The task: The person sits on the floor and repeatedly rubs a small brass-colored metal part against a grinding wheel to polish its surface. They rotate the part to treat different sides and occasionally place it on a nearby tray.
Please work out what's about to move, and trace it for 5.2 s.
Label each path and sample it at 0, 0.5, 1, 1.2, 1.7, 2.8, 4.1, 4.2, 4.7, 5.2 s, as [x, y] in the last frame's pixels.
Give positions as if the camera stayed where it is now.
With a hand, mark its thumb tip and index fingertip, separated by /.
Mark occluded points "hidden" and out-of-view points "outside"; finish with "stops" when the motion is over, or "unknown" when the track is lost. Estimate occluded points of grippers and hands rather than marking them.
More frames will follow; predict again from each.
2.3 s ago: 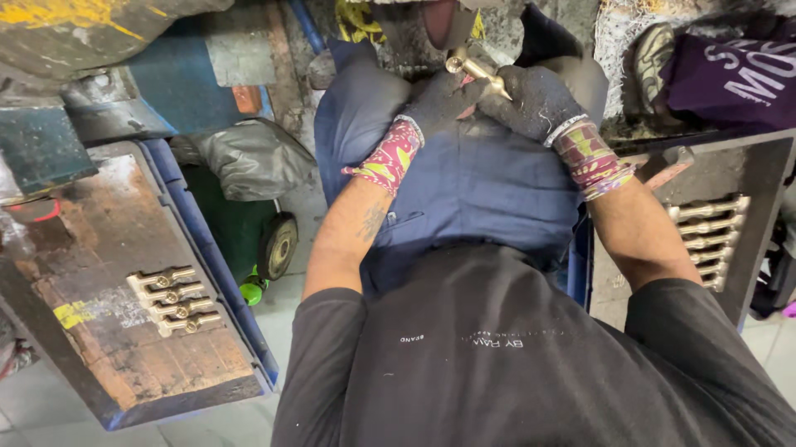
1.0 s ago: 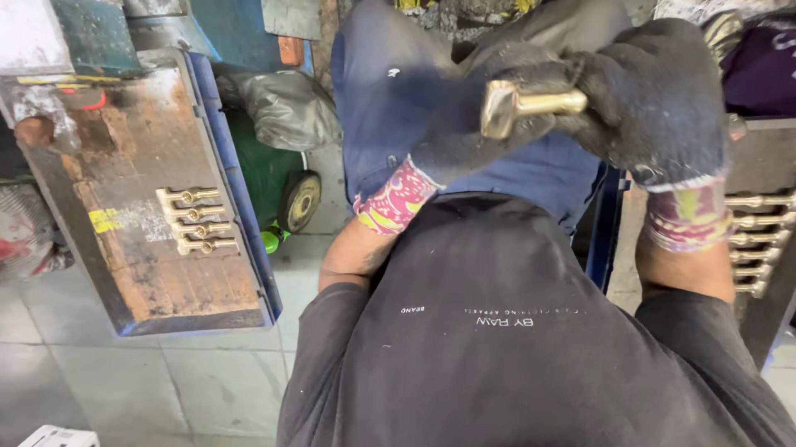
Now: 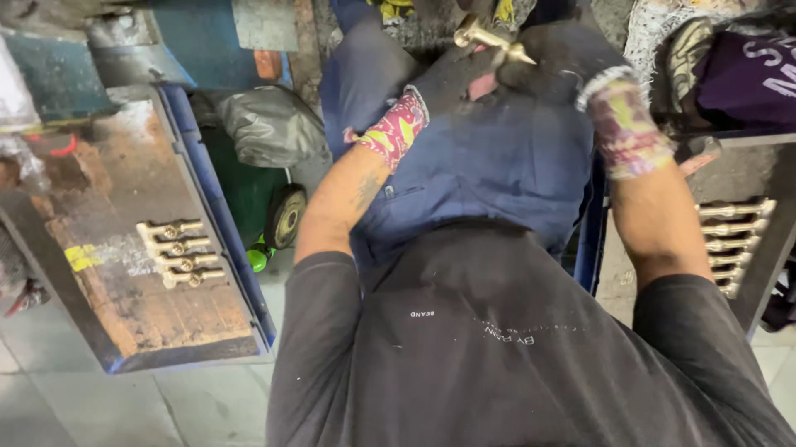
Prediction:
brass tubular faucet body: [512, 51] [508, 40] [511, 101] [487, 56] [483, 76] [471, 89] [466, 78] [460, 80] [458, 69] [457, 62]
left hand: [501, 56]/[513, 50] [494, 56]/[504, 44] [510, 132]/[501, 101] [498, 83]/[495, 70] [498, 70]/[489, 51] [491, 94]/[479, 78] [465, 74]/[458, 74] [457, 73]/[452, 77] [456, 62]/[448, 65] [453, 53]/[446, 52]
right hand: [504, 73]/[529, 59] [502, 62]/[527, 55] [502, 100]/[500, 79] [478, 90]/[477, 87] [472, 90]/[468, 77] [480, 98]/[476, 83] [463, 92]/[465, 86] [457, 89]/[455, 89] [449, 83]/[450, 73] [447, 77]/[454, 74]

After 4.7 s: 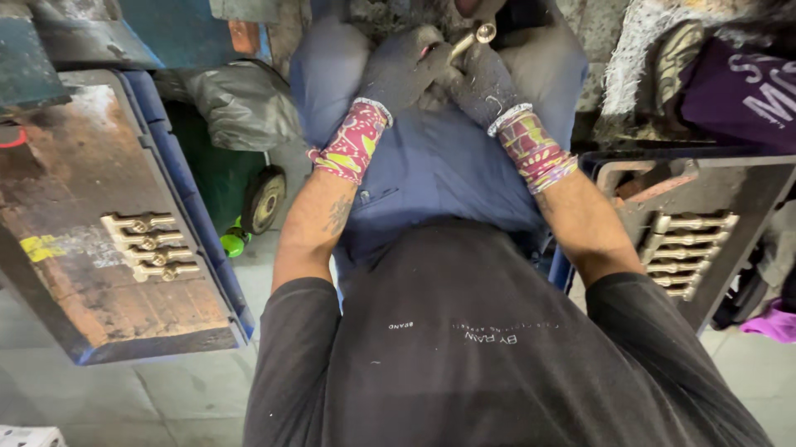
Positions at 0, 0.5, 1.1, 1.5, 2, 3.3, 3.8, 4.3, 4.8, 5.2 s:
brass tubular faucet body: [450, 57] [449, 49] [452, 48] [445, 54] [458, 42] [467, 42] [461, 44] [451, 59] [440, 61] [506, 132]
left hand: [449, 51]/[440, 53] [446, 40]/[438, 38] [449, 36]/[440, 34] [443, 41]/[435, 42] [438, 57]/[427, 38] [462, 43]/[448, 29] [457, 41]/[443, 31] [456, 52]/[437, 57] [445, 53]/[429, 54] [492, 137]/[487, 85]
right hand: [440, 72]/[442, 61] [438, 65]/[445, 61] [439, 62]/[449, 49] [429, 70]/[436, 58] [435, 65]/[442, 41] [452, 60]/[446, 46] [443, 60]/[439, 50] [441, 65]/[443, 53] [427, 66]/[444, 61] [520, 134]/[516, 111]

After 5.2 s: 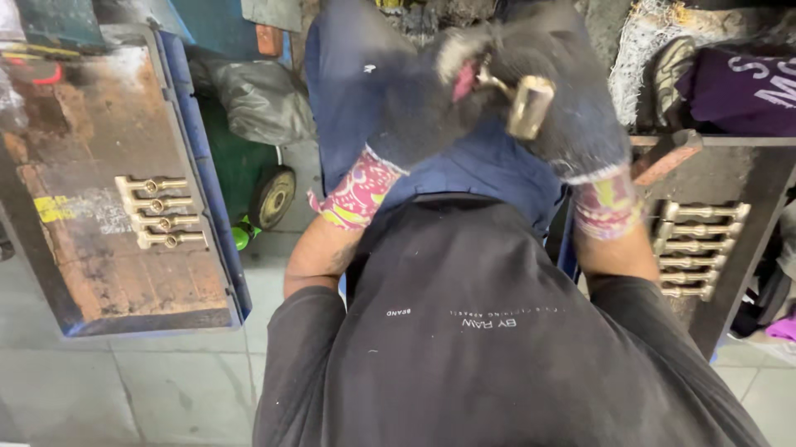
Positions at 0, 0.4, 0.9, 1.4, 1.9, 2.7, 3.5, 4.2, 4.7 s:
brass tubular faucet body: [500, 87] [526, 113] [467, 55] [459, 55] [487, 100] [450, 53] [565, 113] hidden hidden
left hand: [487, 93]/[482, 39] [526, 125]/[525, 58] [467, 53]/[459, 54] [462, 46]/[451, 57] [494, 121]/[481, 51] [447, 43]/[433, 54] [471, 76]/[470, 64] [435, 51]/[433, 52] [438, 44]/[434, 51]
right hand: [513, 91]/[509, 66] [541, 124]/[540, 89] [452, 69]/[454, 33] [450, 63]/[455, 45] [498, 130]/[511, 100] [443, 61]/[450, 50] [559, 116]/[558, 99] unknown

